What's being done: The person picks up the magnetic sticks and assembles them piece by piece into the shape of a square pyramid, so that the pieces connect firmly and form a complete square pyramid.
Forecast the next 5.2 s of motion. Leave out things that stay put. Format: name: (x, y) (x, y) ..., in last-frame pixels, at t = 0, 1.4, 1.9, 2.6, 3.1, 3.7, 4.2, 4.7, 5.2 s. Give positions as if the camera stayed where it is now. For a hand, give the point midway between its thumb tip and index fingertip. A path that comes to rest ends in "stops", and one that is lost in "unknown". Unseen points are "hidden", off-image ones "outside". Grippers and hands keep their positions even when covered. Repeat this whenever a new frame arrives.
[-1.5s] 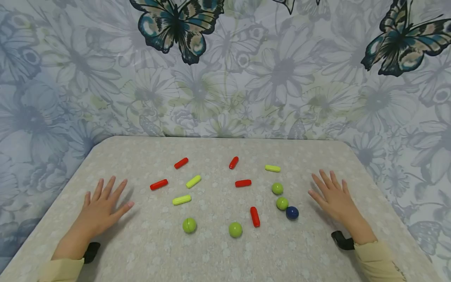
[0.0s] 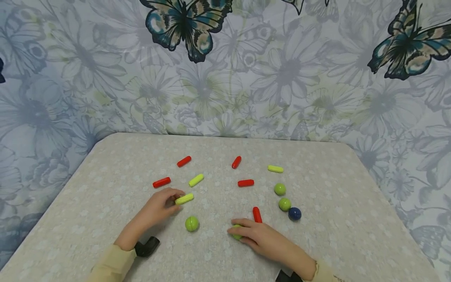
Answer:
yellow-green magnetic stick: (185, 199) (212, 199) (213, 199) (215, 199) (216, 198) (215, 199) (218, 205) stops
green magnetic ball: (237, 231) (226, 200) (228, 198) (229, 198) (230, 198) (229, 203) (221, 222) stops
green magnetic ball: (192, 224) (192, 224) (192, 224) (193, 223) (196, 199) (201, 195) (216, 193) (221, 196) (220, 195)
left hand: (178, 202) (203, 199) (203, 200) (189, 222) (193, 201) (197, 195) (211, 191) (196, 178) (190, 183)
right hand: (227, 237) (218, 199) (220, 197) (221, 198) (222, 198) (223, 203) (215, 222) stops

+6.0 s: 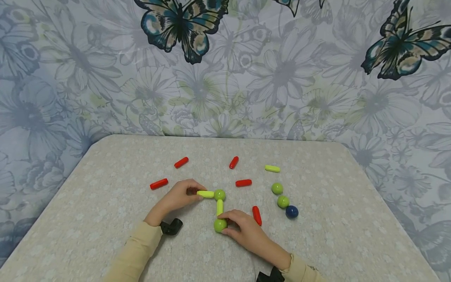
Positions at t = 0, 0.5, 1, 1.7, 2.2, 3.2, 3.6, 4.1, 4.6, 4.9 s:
yellow-green magnetic stick: (220, 208) (219, 208) (219, 208) (221, 209) (221, 213) (223, 213) stops
green magnetic ball: (278, 189) (278, 189) (278, 189) (278, 189) (277, 189) (246, 180) (206, 186) (200, 192) stops
left hand: (198, 194) (198, 195) (197, 205) (216, 228) (219, 230) stops
right hand: (213, 225) (213, 225) (213, 224) (248, 194) (268, 186) (236, 179) (200, 186) (193, 193) (199, 193) (201, 191)

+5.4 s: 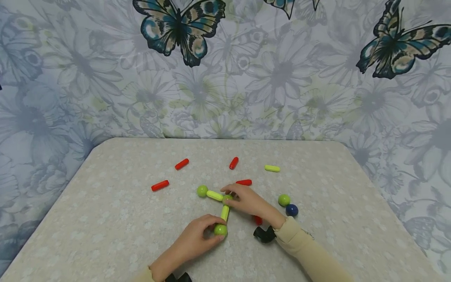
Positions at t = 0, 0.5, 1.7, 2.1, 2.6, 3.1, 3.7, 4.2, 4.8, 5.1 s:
yellow-green magnetic stick: (225, 213) (215, 218) (214, 223) (217, 226) stops
yellow-green magnetic stick: (215, 196) (224, 198) (231, 207) (235, 210) stops
green magnetic ball: (221, 230) (201, 225) (198, 223) (201, 226) stops
green magnetic ball: (228, 200) (229, 212) (230, 223) (233, 226) stops
green magnetic ball: (202, 191) (221, 187) (232, 194) stops
red magnetic stick: (258, 220) hidden (259, 215) (250, 198) (224, 184) (222, 191) (221, 192) (220, 195) stops
left hand: (220, 230) (199, 224) (195, 224) (198, 227) stops
right hand: (217, 197) (220, 213) (249, 216) (245, 201) (219, 187) (217, 193) (216, 194) (215, 194) (228, 189) (265, 192)

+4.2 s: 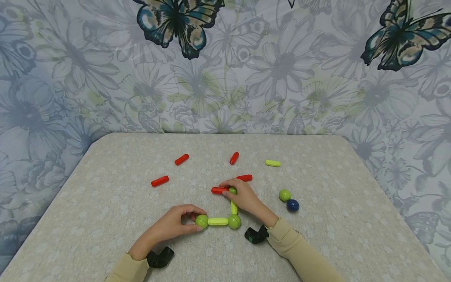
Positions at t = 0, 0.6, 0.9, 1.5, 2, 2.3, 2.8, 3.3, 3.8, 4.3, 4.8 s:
green magnetic ball: (285, 195) (285, 195) (285, 195) (280, 195) (223, 182) (209, 185) (204, 189) (202, 189) (205, 191) stops
right hand: (215, 190) (229, 185) (266, 187) (271, 194) (217, 182) (203, 186) (198, 189) (198, 190) (208, 186) (216, 189) (216, 190)

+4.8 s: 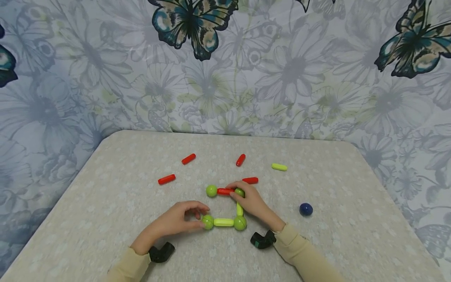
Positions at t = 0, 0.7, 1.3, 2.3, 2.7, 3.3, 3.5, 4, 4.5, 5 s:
red magnetic stick: (166, 179) (168, 180) (197, 200) (210, 206) stops
red magnetic stick: (250, 181) (250, 181) (250, 181) (250, 181) (250, 181) (250, 181) (250, 181) (249, 180) (239, 184) (214, 208)
left hand: (200, 216) (164, 182) (193, 198) (203, 204) (205, 204) (203, 202) (202, 200) (204, 194) stops
right hand: (222, 191) (222, 190) (221, 191) (221, 192) (221, 193) (220, 193) (222, 191) (244, 181) (232, 183) (206, 210)

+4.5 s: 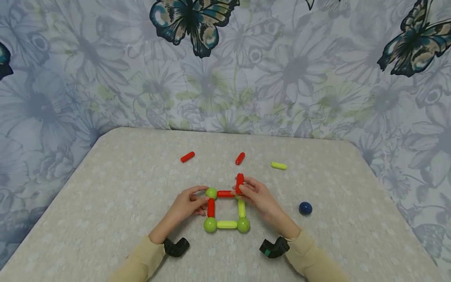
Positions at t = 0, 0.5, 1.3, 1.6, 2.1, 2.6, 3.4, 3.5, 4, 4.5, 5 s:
yellow-green magnetic stick: (227, 225) (227, 225) (227, 225) (227, 225) (233, 227) (244, 198) (242, 193) stops
yellow-green magnetic stick: (242, 208) (242, 208) hidden hidden (243, 206) (229, 187) stops
green magnetic ball: (211, 225) (211, 225) (211, 225) (211, 225) (217, 231) (245, 216) (247, 212) stops
green magnetic ball: (243, 225) hidden hidden hidden (249, 223) (243, 187) (240, 183) stops
green magnetic ball: (241, 197) (241, 197) (241, 197) (241, 197) (241, 194) (215, 186) stops
green magnetic ball: (211, 193) (212, 193) (211, 193) (214, 196) (212, 199) (213, 215) stops
red magnetic stick: (225, 193) (225, 193) (225, 193) (225, 193) (226, 196) (214, 200) stops
red magnetic stick: (211, 208) (211, 208) hidden hidden (213, 208) (229, 215) stops
red magnetic stick: (240, 184) (214, 209) (212, 212) (214, 216) (215, 219) (241, 207) stops
red magnetic stick: (240, 158) (240, 158) (240, 158) (240, 158) (240, 158) (240, 158) (239, 161) (241, 161) (245, 162) (239, 165) (210, 204)
left hand: (204, 194) (204, 193) (204, 194) (205, 197) (204, 198) (204, 214) (204, 182) (206, 184) stops
right hand: (232, 183) (206, 211) (207, 207) (221, 215) (237, 224) (236, 188) (234, 161) (235, 162) (237, 164) (230, 164) (201, 202)

